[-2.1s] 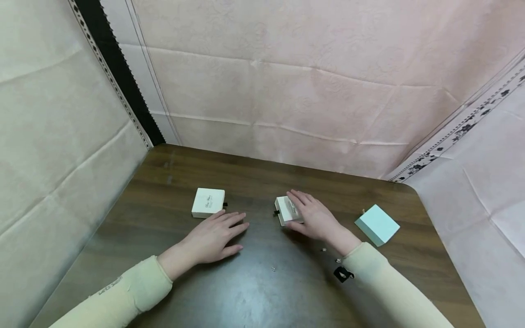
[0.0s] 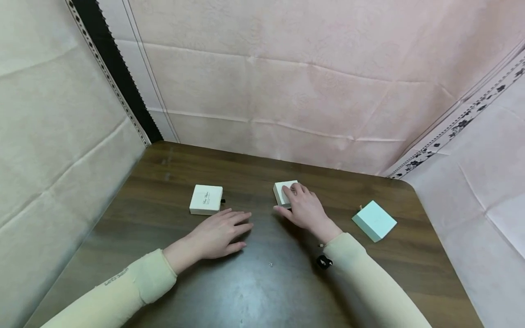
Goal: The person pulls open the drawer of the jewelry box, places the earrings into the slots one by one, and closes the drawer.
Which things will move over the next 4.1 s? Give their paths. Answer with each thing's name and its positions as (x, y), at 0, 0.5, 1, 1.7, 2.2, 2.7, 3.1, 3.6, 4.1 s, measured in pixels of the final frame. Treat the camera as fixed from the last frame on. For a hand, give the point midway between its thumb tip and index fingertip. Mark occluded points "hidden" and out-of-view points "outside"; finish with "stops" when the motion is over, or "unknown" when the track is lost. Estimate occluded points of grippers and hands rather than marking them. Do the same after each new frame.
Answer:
white drawer jewelry box: (286, 194) (282, 193) (278, 194) (277, 201) (273, 206) stops
left hand: (248, 236) (247, 237) (244, 237) (245, 236) (248, 230) (260, 218) (279, 213) (283, 211) (278, 211)
right hand: (278, 199) (274, 195) (271, 195) (275, 209) (271, 214) (283, 213) (298, 215) (298, 215) (287, 210)

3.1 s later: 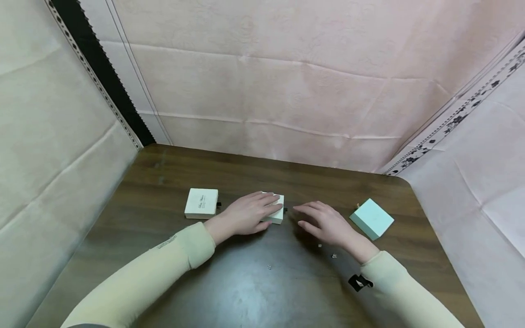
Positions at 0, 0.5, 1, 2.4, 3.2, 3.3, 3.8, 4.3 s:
right hand: (294, 216) (295, 217) (284, 211) (280, 212) (291, 212) stops

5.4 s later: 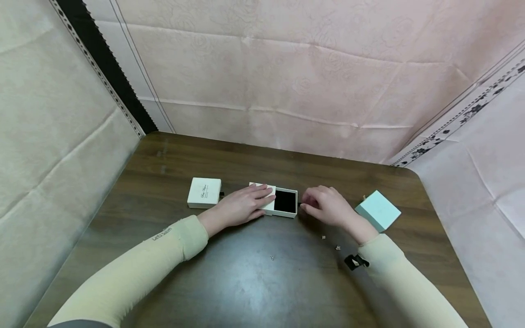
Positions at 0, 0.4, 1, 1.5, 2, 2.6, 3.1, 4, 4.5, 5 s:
small stud earring: (273, 257) (273, 257) (273, 257) (269, 258) (267, 256) (267, 255) (268, 253) (275, 232) (288, 195) (281, 191)
right hand: (300, 206) (285, 227) (271, 257) (270, 259) (269, 257) (269, 257) (269, 256) (274, 232) (288, 196) (281, 191)

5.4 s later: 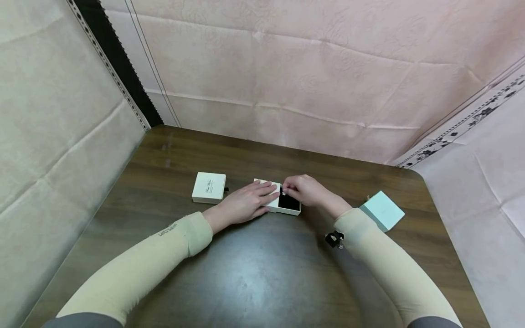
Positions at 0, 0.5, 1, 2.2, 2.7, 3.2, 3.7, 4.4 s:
small stud earring: (326, 198) (326, 198) (326, 198) (326, 198) (324, 198) (326, 198) (321, 198) (305, 196)
right hand: (283, 191) (282, 192) (284, 192) (325, 192) (325, 198) (328, 199) (322, 198) (305, 196)

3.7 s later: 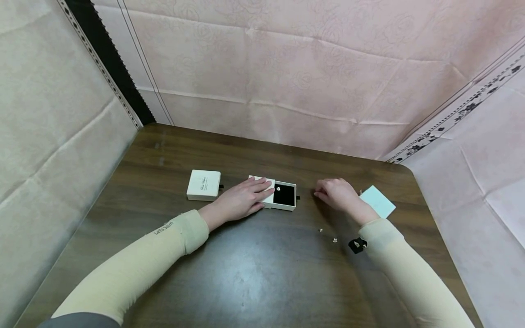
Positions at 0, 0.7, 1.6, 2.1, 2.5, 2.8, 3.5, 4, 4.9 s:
small stud earring: (314, 193) (299, 192) (290, 185) (286, 188) stops
right hand: (316, 194) (299, 192) (289, 186) (285, 188) (284, 188) (285, 187) (288, 184) (299, 189) (296, 196)

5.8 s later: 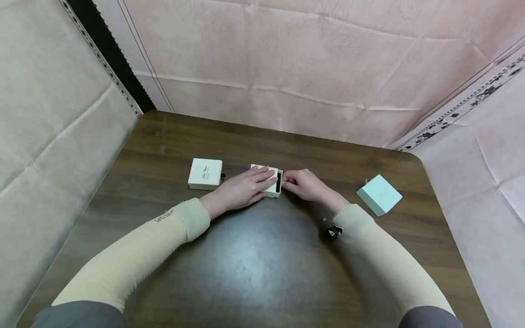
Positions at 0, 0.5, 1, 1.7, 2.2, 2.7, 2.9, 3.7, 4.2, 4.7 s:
turquoise jewelry box: (380, 195) (380, 195) (380, 195) (380, 195) (379, 195) (380, 195) (380, 195) (366, 193) (351, 192) (345, 194)
left hand: (270, 187) (269, 188) (269, 188) (270, 184) (259, 186) (256, 192) (256, 193) (259, 197) (270, 203) (297, 202)
right hand: (281, 185) (276, 186) (284, 197) (343, 187) (372, 187) (380, 191) (380, 192) (364, 191) (348, 192) (341, 193)

